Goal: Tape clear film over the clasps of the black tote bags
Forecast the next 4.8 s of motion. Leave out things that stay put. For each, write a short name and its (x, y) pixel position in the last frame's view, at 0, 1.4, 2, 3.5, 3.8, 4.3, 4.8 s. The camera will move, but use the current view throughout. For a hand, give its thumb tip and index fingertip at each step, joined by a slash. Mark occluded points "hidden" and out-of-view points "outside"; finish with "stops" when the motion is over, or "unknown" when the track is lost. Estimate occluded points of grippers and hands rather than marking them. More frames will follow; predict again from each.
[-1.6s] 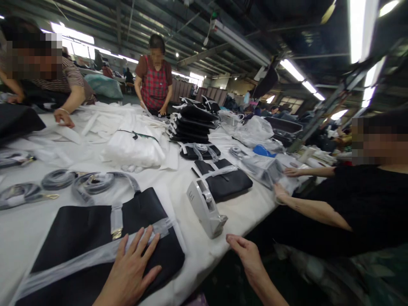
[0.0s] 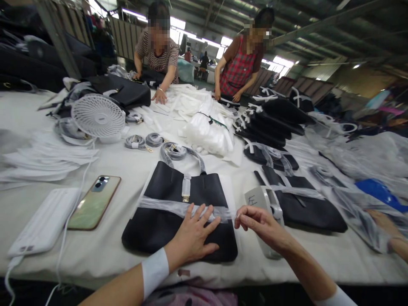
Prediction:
small piece of clear tape: hidden (213, 209) (218, 208) (224, 214) stops
left hand: (219, 248)/(221, 218) (217, 245)/(217, 215) (217, 244)/(216, 215) (226, 214)/(222, 219) (226, 213)/(226, 214) (222, 214)/(219, 215) (219, 214)/(218, 215)
right hand: (239, 216)/(237, 222) (215, 209)/(218, 216) (219, 207)/(221, 212) (230, 209)/(228, 213) (232, 211)/(229, 215) (227, 211)/(226, 215) (227, 214)/(228, 222)

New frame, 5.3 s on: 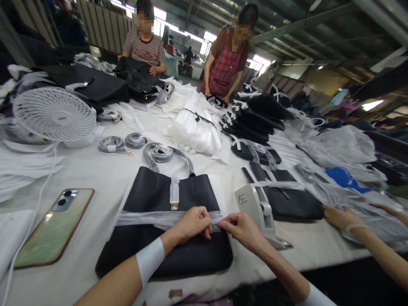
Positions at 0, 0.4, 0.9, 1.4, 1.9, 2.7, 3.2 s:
black tote bag with gold clasp: (167, 223) (167, 223) (167, 223) (167, 223) (167, 223) (176, 217) (179, 239)
clear protective film strip: (168, 219) (168, 219) (168, 219) (168, 219) (168, 219) (177, 212) (178, 233)
left hand: (210, 222)/(209, 221) (209, 221)/(210, 220) (209, 221)/(209, 216) (207, 220)/(208, 212) (180, 234)/(183, 211) (133, 214)/(120, 201) (126, 257)/(119, 239)
right hand: (218, 220)/(224, 231) (218, 216)/(231, 226) (221, 216)/(230, 211) (229, 216)/(220, 204) (212, 217)/(203, 202) (214, 213)/(223, 196) (199, 243)/(204, 217)

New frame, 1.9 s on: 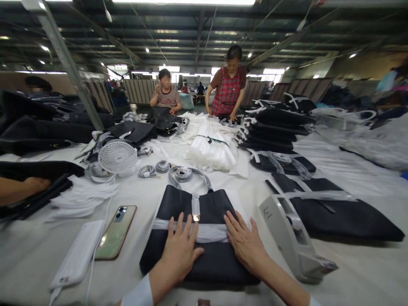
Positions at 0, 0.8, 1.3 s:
black tote bag with gold clasp: (195, 235) (198, 230) (201, 249)
clear protective film strip: (197, 231) (198, 225) (200, 242)
left hand: (201, 243)/(202, 222) (162, 222)/(153, 214) (159, 256)/(153, 245)
right hand: (232, 230)/(222, 216) (233, 225)/(240, 208) (217, 248)/(217, 222)

